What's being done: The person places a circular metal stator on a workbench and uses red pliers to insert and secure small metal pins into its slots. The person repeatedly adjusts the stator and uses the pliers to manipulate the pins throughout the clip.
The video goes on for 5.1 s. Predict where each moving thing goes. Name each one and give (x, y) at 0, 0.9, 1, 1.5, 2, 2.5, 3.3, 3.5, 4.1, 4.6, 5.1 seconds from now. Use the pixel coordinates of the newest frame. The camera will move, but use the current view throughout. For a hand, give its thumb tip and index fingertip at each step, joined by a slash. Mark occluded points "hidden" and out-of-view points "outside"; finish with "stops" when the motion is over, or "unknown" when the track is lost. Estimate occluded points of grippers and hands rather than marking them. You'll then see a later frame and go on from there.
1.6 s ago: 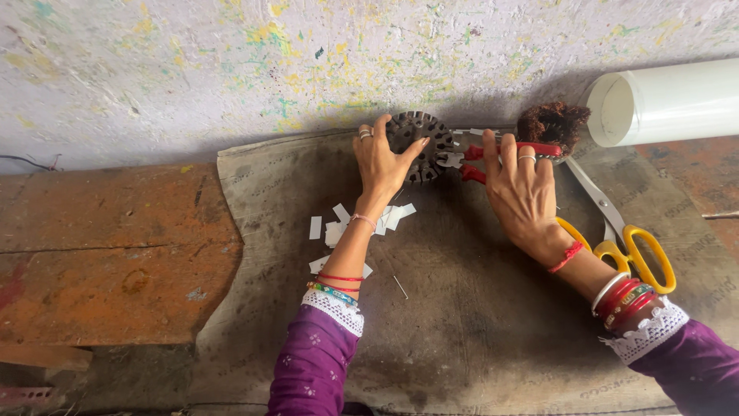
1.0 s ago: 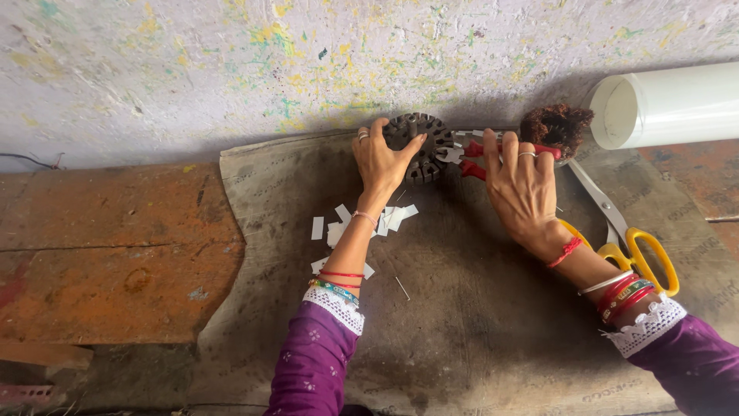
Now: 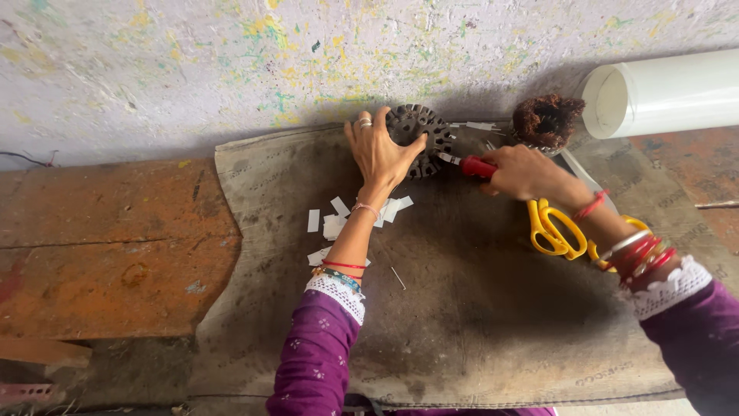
red-handled pliers: (487, 171) (492, 176) (492, 177) (486, 178) (482, 180) (481, 183) (482, 193) (482, 193) (480, 190) (483, 186) (489, 184)
right hand: (488, 187)/(486, 169) (485, 185)/(508, 201) (486, 184)/(507, 200) (477, 183)/(493, 195) (472, 182)/(483, 191) (470, 188)/(483, 197) (473, 212)/(482, 212) (464, 212)/(480, 212) (469, 214)/(486, 210) (478, 200)/(498, 208) (476, 191)/(493, 209)

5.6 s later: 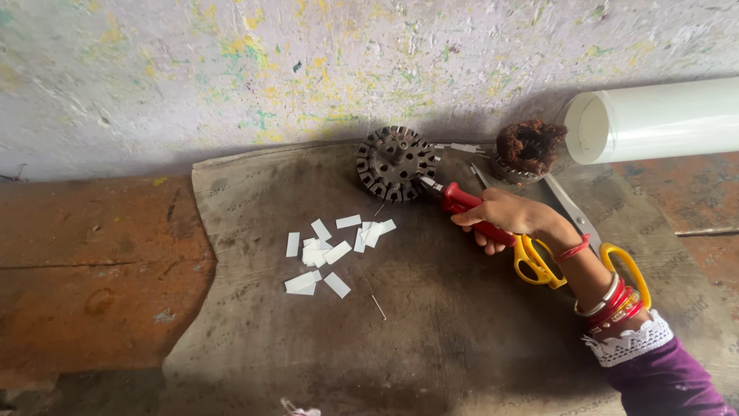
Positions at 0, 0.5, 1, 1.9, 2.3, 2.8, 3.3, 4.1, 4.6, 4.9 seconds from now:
red-handled pliers: (466, 208) (468, 207) (468, 208) (466, 211) (458, 216) (459, 213) (457, 215) (456, 219) stops
left hand: (460, 312)/(445, 321) (476, 356)/(461, 350) (467, 329)/(461, 315) (415, 155)/(358, 136) (406, 154)/(367, 128) stops
right hand: (457, 217)/(474, 235) (457, 216)/(476, 234) (457, 218)/(477, 235) (451, 210)/(464, 236) (448, 208)/(452, 244) (445, 214)/(468, 236) (443, 217)/(475, 239) (439, 226)/(472, 243) (437, 229)/(452, 243) (440, 235)/(445, 236)

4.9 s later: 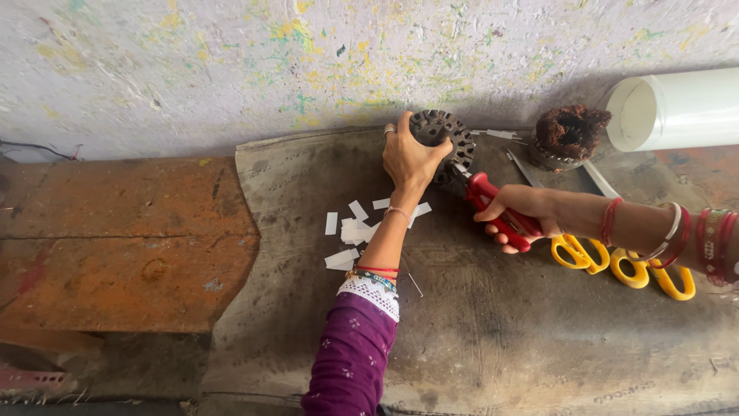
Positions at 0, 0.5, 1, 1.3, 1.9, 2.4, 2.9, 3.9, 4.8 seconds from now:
round slotted metal stator: (436, 147) (436, 147) (434, 146) (435, 144) (420, 128) (421, 128) (425, 130) (434, 127) (442, 144)
left hand: (447, 139)/(410, 114) (446, 139)/(411, 115) (444, 139)/(412, 114) (445, 136)/(409, 110) (431, 122)/(388, 96) (435, 126)/(393, 95) (438, 128)/(397, 95) (441, 122)/(406, 94) (450, 141)/(425, 114)
right hand: (479, 218)/(483, 219) (475, 212)/(491, 216) (486, 211)/(491, 225) (486, 201)/(496, 226) (474, 197)/(496, 209) (475, 198)/(504, 211) (473, 203)/(500, 211) (476, 222)/(491, 216) (509, 216)/(514, 215)

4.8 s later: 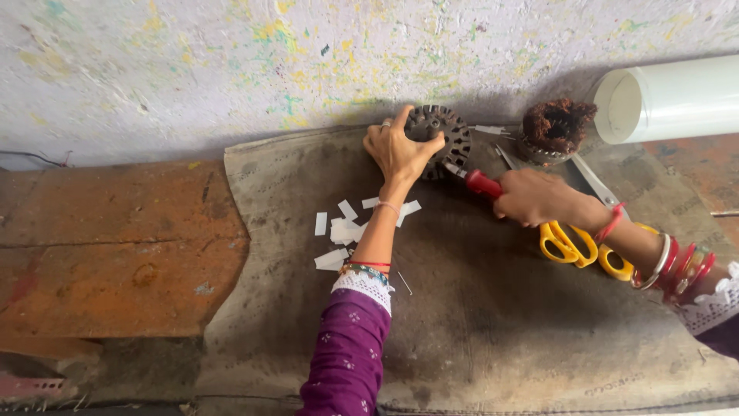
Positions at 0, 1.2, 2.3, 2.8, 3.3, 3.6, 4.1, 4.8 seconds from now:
red-handled pliers: (490, 187) (505, 195) (497, 198) (491, 196) (489, 202) (499, 188) (510, 174) (506, 203)
left hand: (440, 138)/(414, 113) (440, 136)/(409, 113) (443, 138)/(409, 113) (440, 135)/(409, 113) (443, 136)/(414, 114) (444, 135)/(417, 113) (448, 135)/(416, 109) (456, 159)/(409, 108)
right hand: (500, 212)/(505, 211) (489, 201)/(519, 219) (482, 211)/(499, 227) (474, 218)/(492, 216) (482, 219)/(493, 219) (494, 206)/(514, 215) (511, 177)/(514, 167) (501, 220)/(497, 168)

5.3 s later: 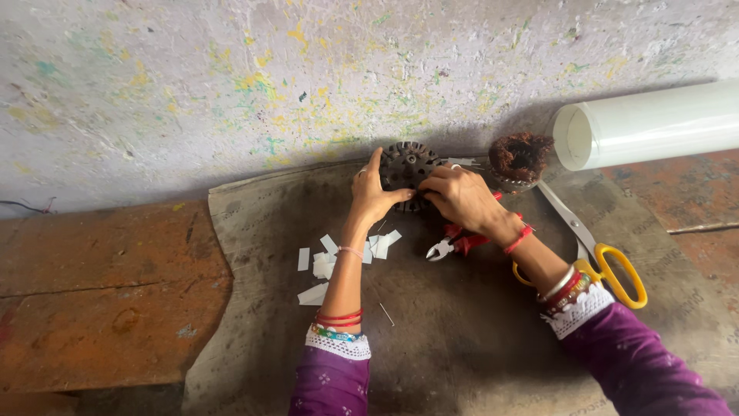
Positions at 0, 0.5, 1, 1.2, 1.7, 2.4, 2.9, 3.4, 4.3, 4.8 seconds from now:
right hand: (431, 199)/(425, 187) (429, 201)/(421, 190) (433, 189)/(425, 181) (438, 182)/(431, 174) (427, 199)/(428, 188) (435, 186)/(434, 179) (426, 194)/(428, 185) (426, 197)/(427, 187) (435, 190)/(430, 185) (430, 200)/(428, 191)

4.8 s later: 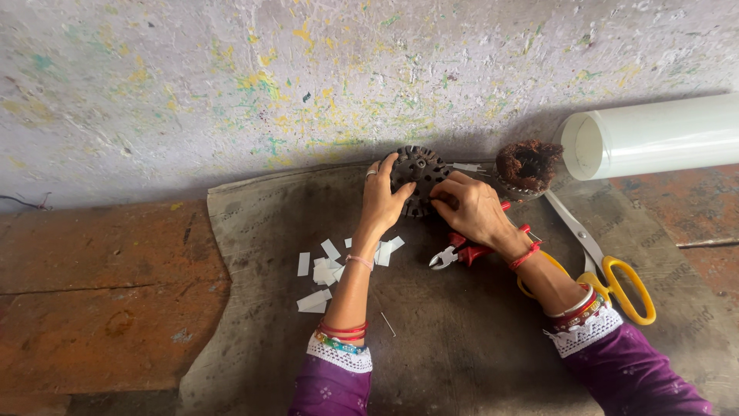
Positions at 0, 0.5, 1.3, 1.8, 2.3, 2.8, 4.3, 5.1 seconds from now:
round slotted metal stator: (416, 180) (412, 179) (410, 184) (408, 186) (380, 167) (390, 171) stops
red-handled pliers: (469, 246) (469, 246) (468, 241) (485, 217) (467, 206) (462, 211) (465, 213) (466, 224)
left hand: (413, 184)/(394, 154) (411, 187)/(387, 161) (426, 186)/(376, 153) (414, 179)/(382, 163) (389, 165)/(340, 144) (400, 171)/(356, 145) stops
right hand: (437, 204)/(435, 195) (439, 192)/(437, 186) (486, 247)/(474, 227) (489, 225)/(500, 225) (466, 218)/(470, 186) (462, 224)/(462, 192) (468, 225)/(472, 206) (449, 242)/(463, 228)

